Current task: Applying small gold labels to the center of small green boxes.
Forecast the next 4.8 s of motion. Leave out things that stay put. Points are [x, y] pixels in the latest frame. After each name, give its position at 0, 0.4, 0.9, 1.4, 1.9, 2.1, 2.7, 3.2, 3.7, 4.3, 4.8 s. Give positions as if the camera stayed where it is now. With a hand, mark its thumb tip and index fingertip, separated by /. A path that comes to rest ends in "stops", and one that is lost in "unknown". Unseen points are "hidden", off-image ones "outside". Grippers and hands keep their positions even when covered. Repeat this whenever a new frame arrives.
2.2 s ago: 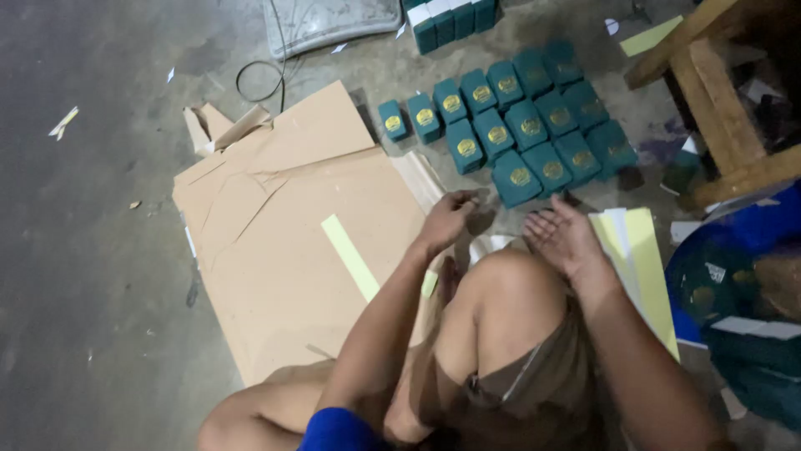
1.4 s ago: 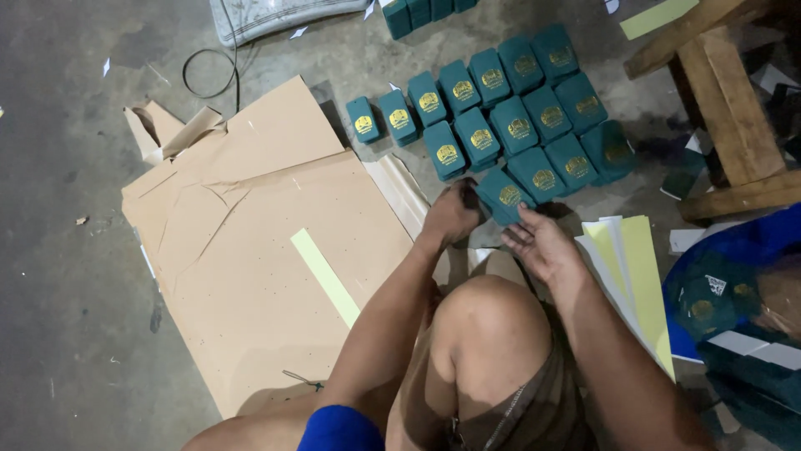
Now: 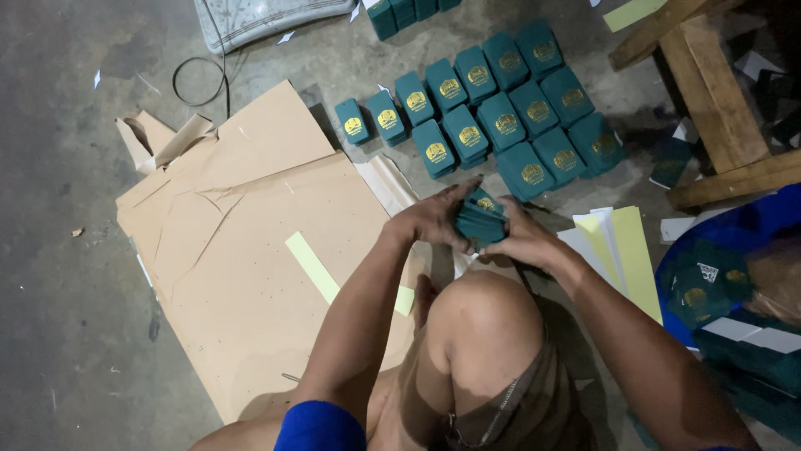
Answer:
stack of green cards with gold emblem: [482, 219] [479, 229] [476, 217] [480, 228] [482, 244] [484, 251] [480, 241] [378, 277] [289, 334] [283, 318] [250, 321]
left hand: [469, 254]/[477, 176] [464, 263]/[474, 202] [468, 257]/[470, 207] [474, 252]/[469, 208] [475, 256]/[475, 220] [472, 262]/[476, 218] [474, 242]/[473, 206] [392, 289]/[355, 240] [317, 337]/[278, 301] [348, 378]/[315, 336] [327, 381]/[305, 346]
right hand: [483, 253]/[498, 198] [480, 266]/[495, 200] [475, 260]/[490, 192] [475, 214]/[486, 203] [483, 220]/[481, 211] [495, 235]/[481, 210] [489, 252]/[477, 196] [400, 291]/[354, 238] [315, 333]/[273, 299] [327, 316]/[279, 283] [289, 323]/[248, 284]

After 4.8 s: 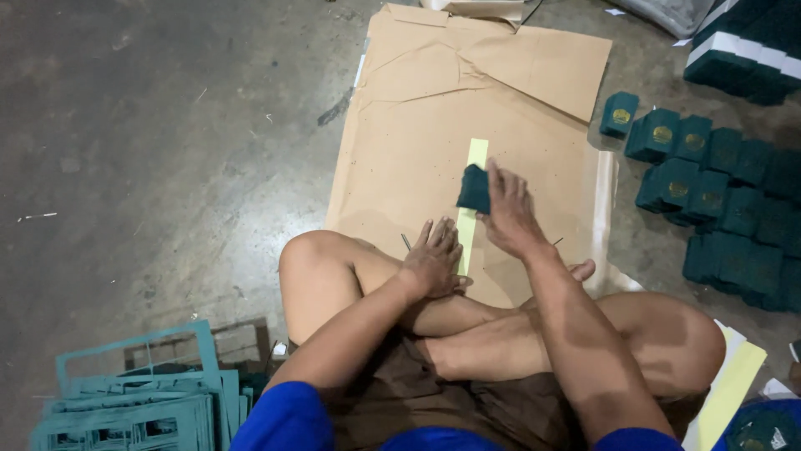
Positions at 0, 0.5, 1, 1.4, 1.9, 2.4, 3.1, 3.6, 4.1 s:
stack of green cards with gold emblem: [474, 189] [472, 206] [481, 209] [484, 209] [474, 206] [470, 210] [476, 213] stops
left hand: [468, 282]/[460, 242] [467, 231]/[462, 187] [471, 231]/[469, 182] [478, 232]/[472, 185] [482, 232]/[471, 178] [476, 236]/[466, 187] [468, 234]/[471, 183] [469, 238]/[469, 189] [480, 241]/[473, 192]
right hand: [478, 216]/[495, 162] [479, 232]/[482, 173] [485, 238]/[515, 172] [476, 242]/[498, 187] [490, 226]/[475, 178] [480, 245]/[474, 184] [477, 238]/[486, 181] [475, 243]/[488, 182] [476, 239]/[484, 177]

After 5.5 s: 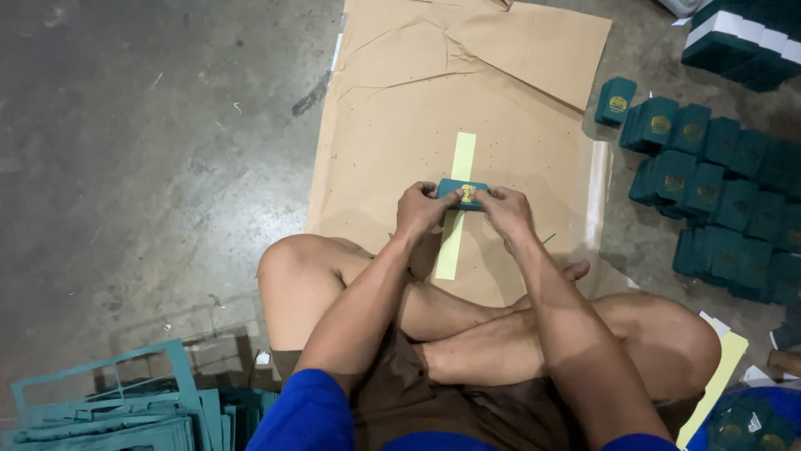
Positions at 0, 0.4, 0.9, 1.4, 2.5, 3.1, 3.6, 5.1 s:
left hand: [461, 193]/[436, 193] [460, 196]/[436, 194] [423, 178]/[428, 199] [443, 217]/[452, 174] [445, 212]/[447, 202] [441, 215]/[455, 171] [438, 208]/[452, 185] [456, 253]/[443, 231]
right hand: [474, 193]/[477, 202] [473, 194]/[478, 200] [500, 191]/[501, 187] [480, 222]/[479, 197] [484, 229]/[469, 206] [482, 216]/[484, 185] [479, 218]/[477, 196] [462, 246]/[455, 247]

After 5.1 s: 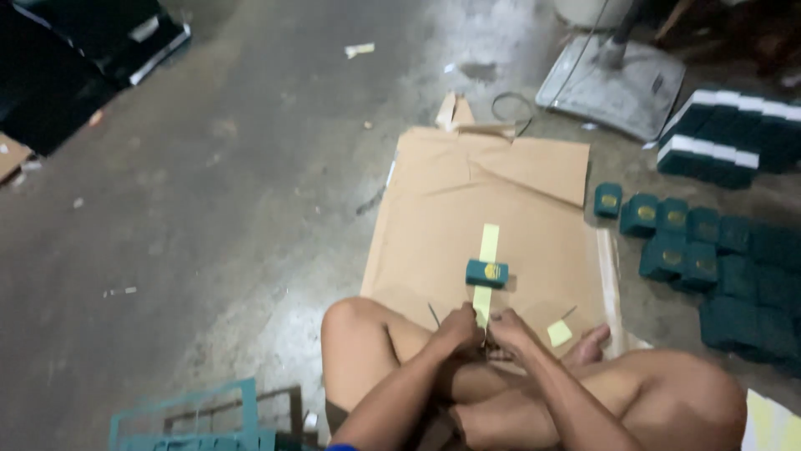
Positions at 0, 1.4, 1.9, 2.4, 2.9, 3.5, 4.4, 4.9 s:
left hand: [481, 332]/[469, 314] [471, 297]/[469, 303] [473, 302]/[470, 305] [473, 303]/[471, 306] [471, 308]/[471, 307] [472, 306]/[470, 310] [469, 311]/[467, 317] [467, 299]/[464, 303]
right hand: [485, 324]/[480, 326] [479, 304]/[478, 306] [479, 306]/[478, 306] [479, 306]/[478, 307] [481, 313]/[482, 312] [478, 311]/[477, 310] [480, 312]/[482, 299] [483, 321]/[479, 316]

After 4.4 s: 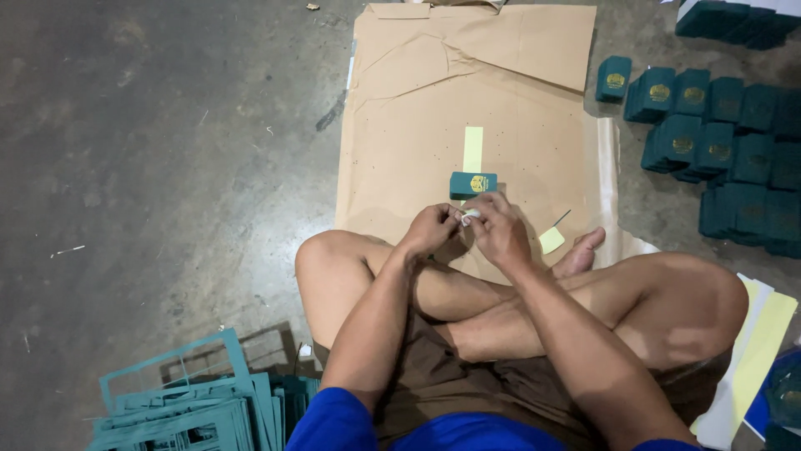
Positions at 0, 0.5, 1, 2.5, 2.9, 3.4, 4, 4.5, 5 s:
long yellow-backed sticker strip: [472, 175] [468, 178] [468, 186] [461, 193] stops
small yellow backing paper scrap: hidden [464, 215] [473, 219] [525, 240] stops
left hand: [458, 218]/[457, 224] [455, 206]/[452, 209] [464, 213]/[460, 212] [433, 198]/[431, 170] [444, 197]/[445, 156] [443, 195]/[450, 165] [443, 193]/[449, 169] [451, 197]/[449, 169] [463, 186]/[452, 176]
right hand: [469, 220]/[471, 205] [473, 232]/[468, 227] [476, 221]/[473, 205] [493, 200]/[494, 174] [478, 198]/[480, 177] [478, 193]/[477, 178] [482, 195]/[476, 179] stops

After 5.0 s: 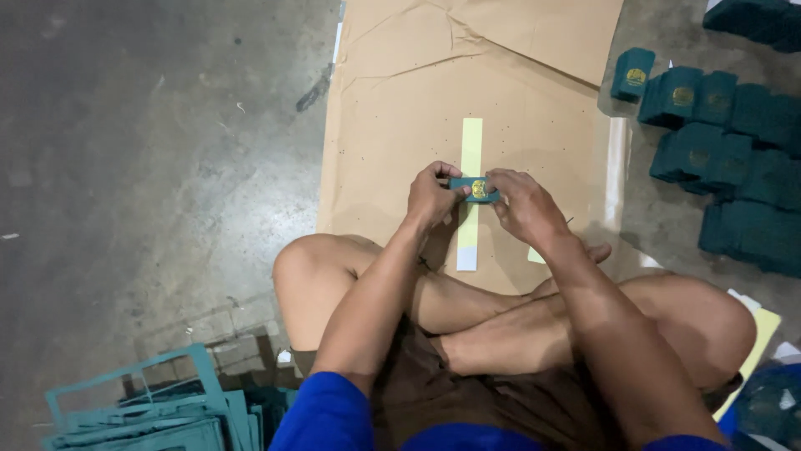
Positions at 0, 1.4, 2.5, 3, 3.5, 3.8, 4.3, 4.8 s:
left hand: [472, 191]/[459, 178] [465, 184]/[459, 173] [464, 184]/[460, 165] [459, 187]/[464, 175] [451, 192]/[460, 178] [454, 203]/[462, 199] [454, 199]/[464, 194] [456, 208]/[463, 195]
right hand: [498, 205]/[491, 190] [500, 143]/[487, 107] [472, 186]/[467, 187] [479, 204]/[475, 189] [479, 197]/[483, 202] [476, 197]/[482, 203] stops

